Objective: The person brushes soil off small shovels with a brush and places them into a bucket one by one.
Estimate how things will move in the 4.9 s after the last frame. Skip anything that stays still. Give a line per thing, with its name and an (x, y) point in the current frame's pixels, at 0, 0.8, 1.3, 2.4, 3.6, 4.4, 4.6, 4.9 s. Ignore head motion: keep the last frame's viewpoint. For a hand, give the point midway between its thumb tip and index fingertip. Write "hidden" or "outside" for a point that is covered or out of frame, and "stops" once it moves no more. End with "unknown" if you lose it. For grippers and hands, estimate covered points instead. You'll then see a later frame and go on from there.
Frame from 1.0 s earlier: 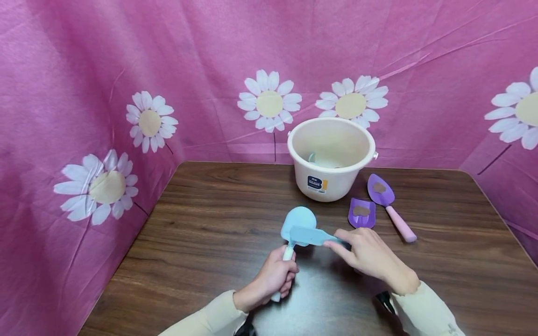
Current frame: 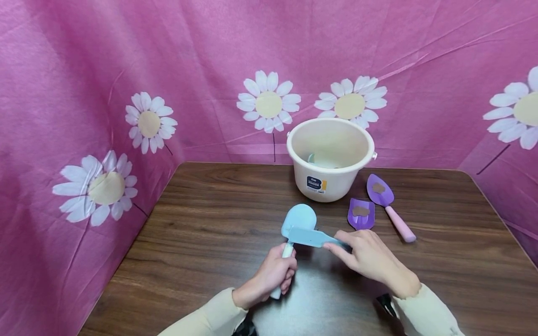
light blue brush: (319, 239) (317, 226) (318, 221) (332, 221) (324, 222) (327, 215) (316, 229) (317, 239)
right hand: (341, 252) (338, 242) (337, 237) (353, 236) (342, 237) (343, 232) (338, 243) (340, 252)

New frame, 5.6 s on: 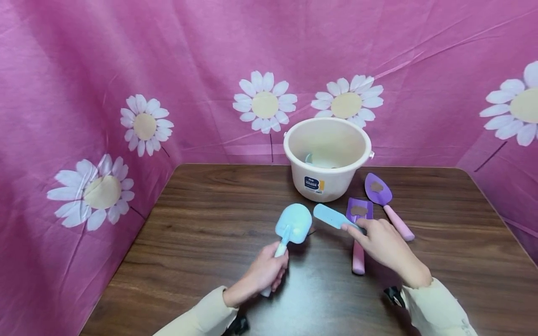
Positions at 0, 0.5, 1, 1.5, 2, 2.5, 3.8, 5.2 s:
light blue shovel with white handle: (288, 236) (268, 187) (286, 155) (314, 142) (323, 150) (313, 160) stops
light blue brush: (340, 221) (340, 224) (340, 226) (342, 228) (343, 228) (354, 224) (391, 213) (386, 213)
left hand: (293, 267) (278, 212) (288, 175) (312, 157) (320, 156) (303, 143) (356, 238) (354, 247)
right hand: (360, 234) (360, 238) (360, 240) (362, 242) (362, 242) (371, 240) (412, 231) (407, 231)

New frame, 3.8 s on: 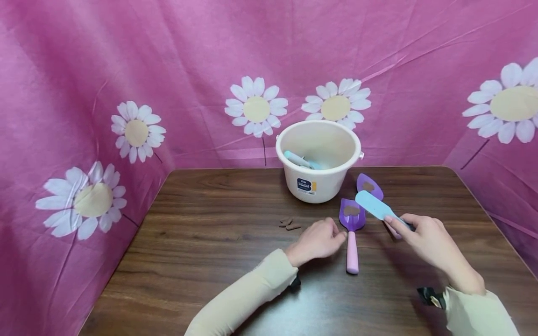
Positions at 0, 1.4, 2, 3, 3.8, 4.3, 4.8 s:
light blue brush: (382, 211) (377, 211) (363, 212) (333, 232) (347, 217) (332, 236) (341, 226)
square purple shovel with pink handle: (352, 227) (349, 224) (327, 229) (319, 238) stops
left hand: (348, 237) (347, 246) (336, 255) (328, 266) (329, 272) stops
right hand: (401, 229) (397, 228) (381, 228) (354, 244) (362, 230) (356, 248) (363, 240)

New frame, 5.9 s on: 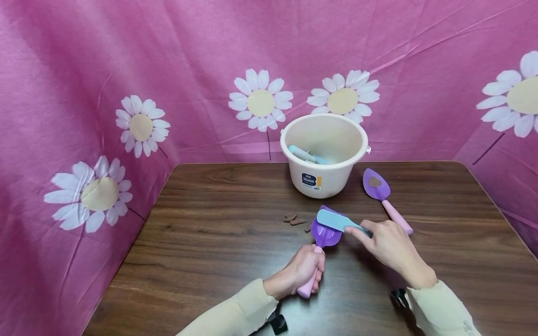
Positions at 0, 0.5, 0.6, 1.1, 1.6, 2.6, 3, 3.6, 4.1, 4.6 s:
light blue brush: (344, 223) (360, 209) (356, 212) (340, 234) (345, 228) (336, 239) (348, 220) (334, 237) (351, 219) (361, 210)
right hand: (367, 238) (377, 225) (374, 225) (364, 246) (368, 241) (360, 252) (369, 237) (359, 251) (372, 235) (380, 227)

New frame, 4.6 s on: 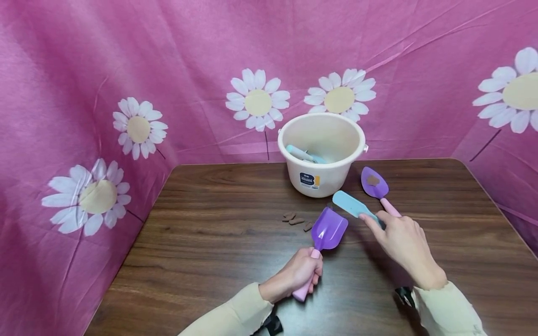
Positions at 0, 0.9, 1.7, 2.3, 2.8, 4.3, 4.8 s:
light blue brush: (359, 209) (363, 207) (335, 238) (346, 225) (358, 217) (358, 210) (334, 238)
left hand: (328, 274) (325, 258) (326, 263) (324, 270) stops
right hand: (378, 226) (379, 221) (360, 252) (369, 240) (379, 234) (375, 227) (358, 252)

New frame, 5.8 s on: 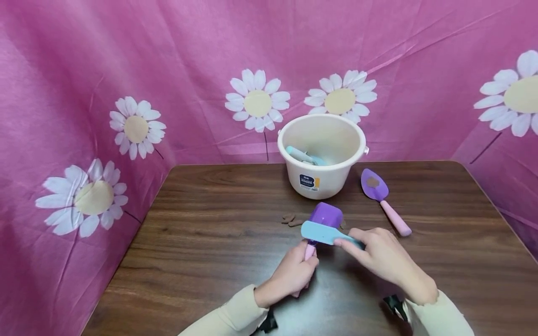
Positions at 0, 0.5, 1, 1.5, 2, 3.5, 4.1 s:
light blue brush: (330, 235) (334, 228) (344, 209) (327, 231) (346, 210) (338, 216) (342, 215)
square purple shovel with pink handle: (319, 232) (310, 230) stops
right hand: (355, 249) (356, 243) (363, 227) (350, 244) (365, 227) (356, 230) (360, 231)

